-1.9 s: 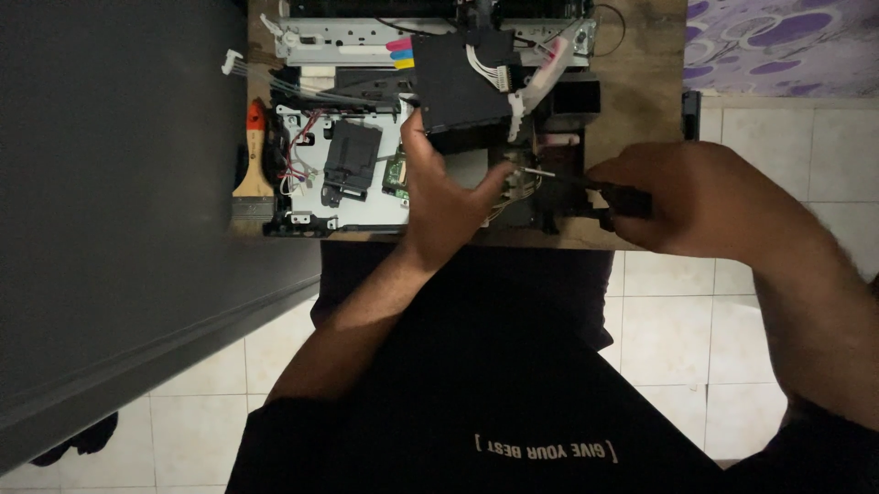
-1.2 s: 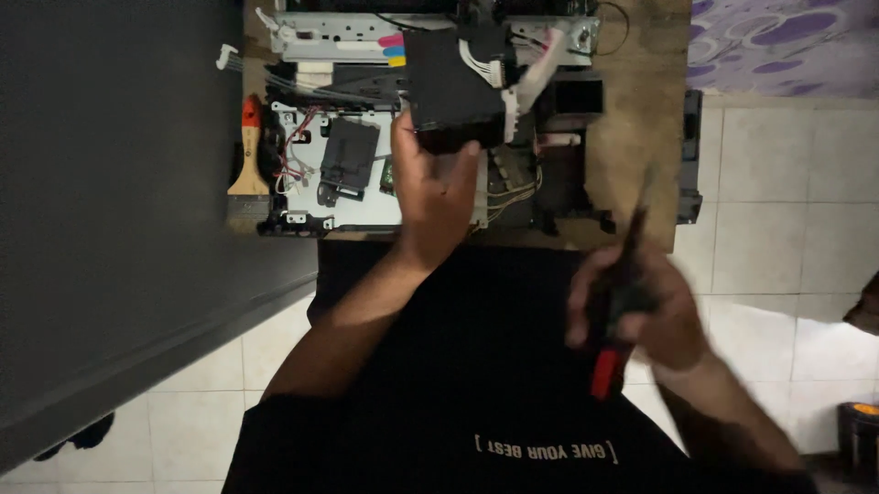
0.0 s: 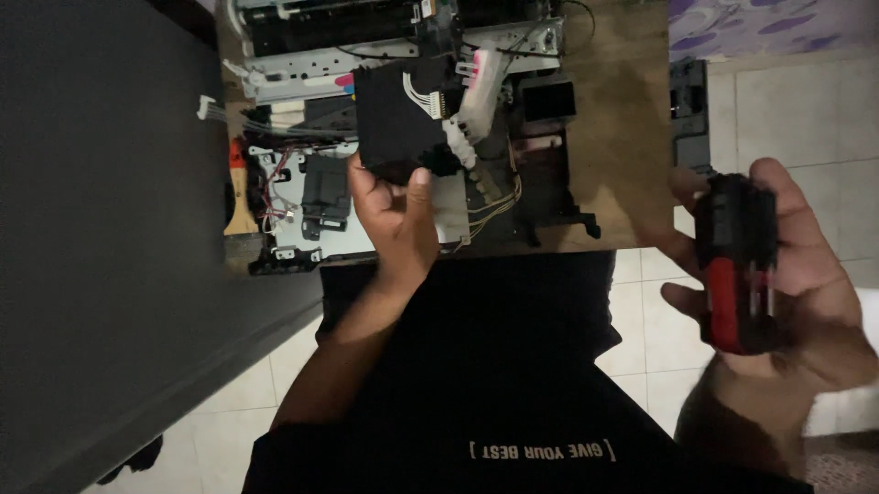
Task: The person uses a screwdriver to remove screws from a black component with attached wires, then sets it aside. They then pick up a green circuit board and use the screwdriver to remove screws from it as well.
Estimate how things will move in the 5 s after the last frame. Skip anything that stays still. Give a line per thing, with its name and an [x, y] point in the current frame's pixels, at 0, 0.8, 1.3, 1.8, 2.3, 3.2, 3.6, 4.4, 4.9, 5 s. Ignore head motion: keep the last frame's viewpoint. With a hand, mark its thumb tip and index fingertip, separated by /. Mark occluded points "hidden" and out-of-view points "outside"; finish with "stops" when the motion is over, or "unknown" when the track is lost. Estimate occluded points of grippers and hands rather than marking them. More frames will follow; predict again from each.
black and red multi-bit screwdriver: [739, 261] [755, 349] [822, 319] [787, 242] [764, 255] [772, 134] [734, 81] [633, 91] [658, 110] [670, 115]
black printhead carriage with white wires: [405, 118] [413, 114] [420, 118] [428, 123] [431, 119] [420, 119] stops
left hand: [419, 171]/[385, 140] [431, 170]/[395, 142] [438, 172]/[395, 144] [441, 179]/[412, 146] [442, 175]/[401, 145] [435, 173]/[404, 152] [450, 172]/[400, 144] [460, 178]/[400, 145] [481, 176]/[399, 145] [481, 174]/[398, 142]
right hand: outside/[758, 182] [743, 331]/[687, 300] [792, 346]/[724, 327] [748, 258]/[737, 163] [687, 278]/[658, 201] [693, 142]/[696, 127] [768, 71]/[674, 67] [633, 127]/[617, 76] [603, 139]/[628, 91] [606, 137]/[647, 97]

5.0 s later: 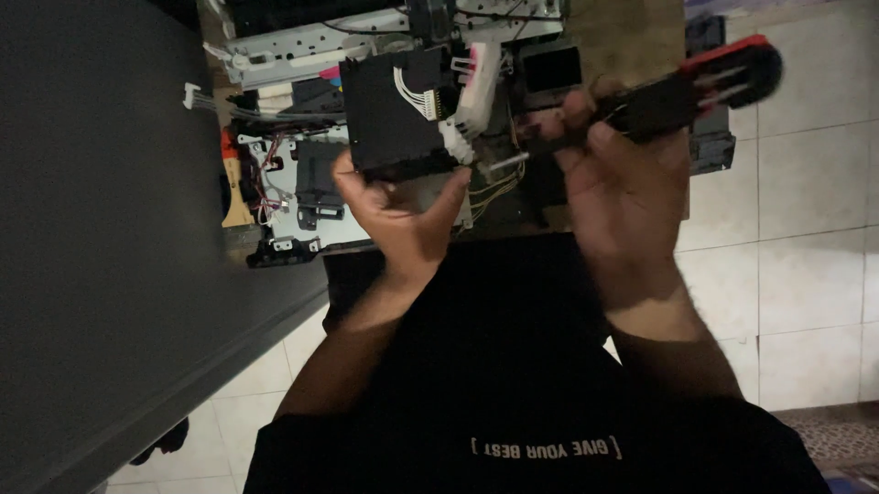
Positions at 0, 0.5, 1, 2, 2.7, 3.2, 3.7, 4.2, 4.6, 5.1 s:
black and red multi-bit screwdriver: [659, 106] [652, 122] [657, 117] [634, 134] [638, 133] [636, 117] [642, 91] [641, 115] [634, 97] [639, 108]
left hand: [461, 174]/[371, 143] [459, 172]/[368, 143] [460, 172]/[371, 133] [450, 170]/[359, 141] [453, 169]/[364, 133] [452, 168]/[362, 132] [454, 163]/[366, 129] [443, 158]/[359, 132] stops
right hand: [590, 132]/[634, 86] [573, 138]/[616, 104] [689, 135]/[662, 78] [623, 149]/[739, 84] [772, 124]/[706, 80] [737, 82]/[741, 55] [797, 82]/[753, 26] [794, 101]/[759, 49] [772, 77]/[748, 18] [776, 98]/[755, 24]

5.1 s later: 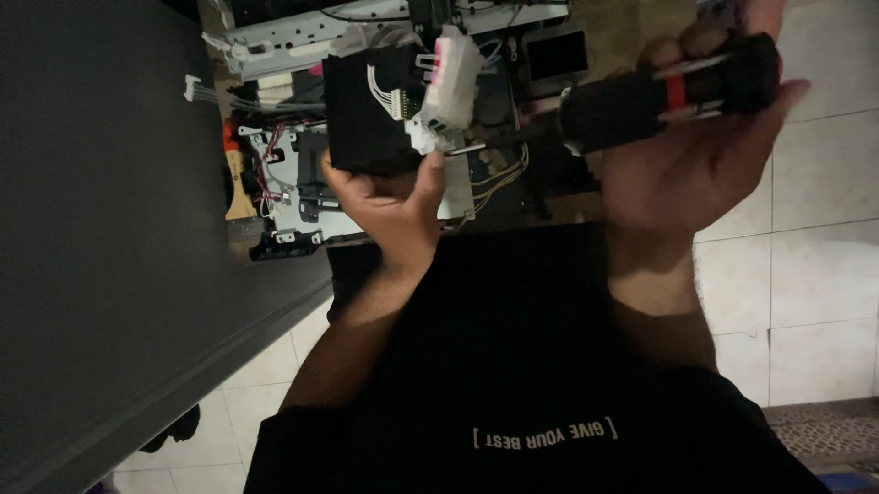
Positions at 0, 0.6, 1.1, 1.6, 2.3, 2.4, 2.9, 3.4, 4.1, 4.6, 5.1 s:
black and red multi-bit screwdriver: [643, 103] [646, 101] [649, 110] [647, 97] [641, 85] [647, 83] [641, 81] [648, 91] [658, 108] [660, 98] [659, 84]
right hand: [787, 92]/[765, 14] [801, 96]/[760, 8] [819, 88]/[743, 41] [811, 67]/[754, 15] [789, 36]/[707, 36] [808, 49]/[705, 44] [779, 27]/[706, 39] unknown

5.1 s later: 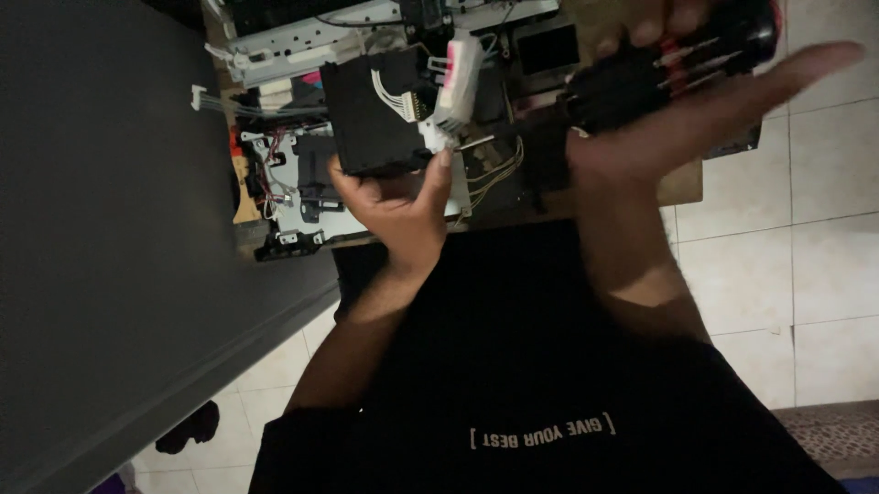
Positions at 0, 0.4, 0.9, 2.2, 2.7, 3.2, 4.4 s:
black and red multi-bit screwdriver: [646, 75] [632, 75] [638, 70] [634, 107] [598, 120] [605, 117] [590, 122]
left hand: [443, 154]/[356, 139] [437, 156]/[357, 140] [441, 158]/[360, 141] [449, 165]/[367, 142] [445, 168]/[357, 149] [449, 167]/[366, 142] [462, 164]/[380, 146]
right hand: [813, 61]/[698, 23] [783, 43]/[679, 5] [787, 64]/outside [643, 38]/[648, 20] [593, 77]/[615, 42] [625, 63]/[642, 32] [462, 163]/[463, 159]

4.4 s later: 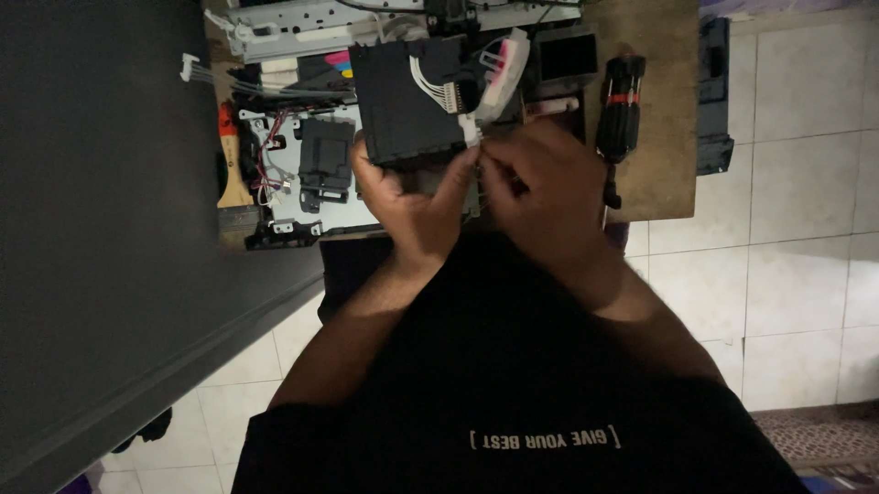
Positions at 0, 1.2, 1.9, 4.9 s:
black printhead carriage with white wires: [409, 100] [413, 97] [414, 103] [456, 177]
left hand: [482, 151]/[400, 126] [483, 152]/[402, 129] [476, 161]/[380, 124] [243, 187]/[152, 81]
right hand: [481, 151]/[484, 147] [502, 162]/[508, 147] [561, 5]/[555, 7] unknown

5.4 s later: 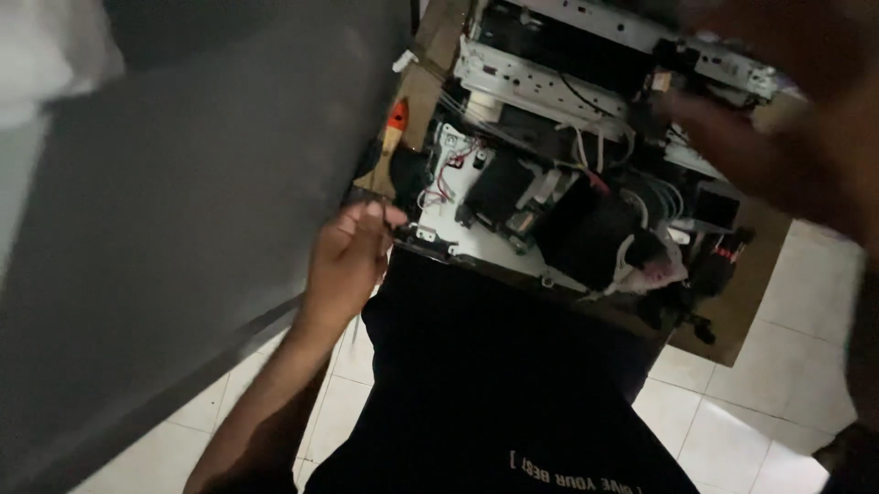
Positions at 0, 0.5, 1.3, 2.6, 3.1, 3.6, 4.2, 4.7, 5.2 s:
bundle of clear ink tubes with white end clip: [453, 110] [453, 110] [453, 110] [406, 75] [424, 22] [488, 50] [497, 49] [499, 58] [495, 59]
left hand: [369, 202]/[399, 218] [360, 202]/[363, 184] [382, 81]/[384, 70] [381, 97]/[389, 79] [376, 101]/[384, 88] [372, 132]/[378, 98] [351, 200]/[354, 139] [383, 226]/[345, 209] [353, 223]/[349, 225]
right hand: [694, 123]/[718, 40] [797, 303]/[810, 240] [768, 307]/[760, 259] [394, 76]/[430, 62] [437, 49]/[447, 48] [488, 26]/[495, 34] [501, 23]/[503, 29] [511, 31]/[517, 39] [507, 38]/[515, 47]

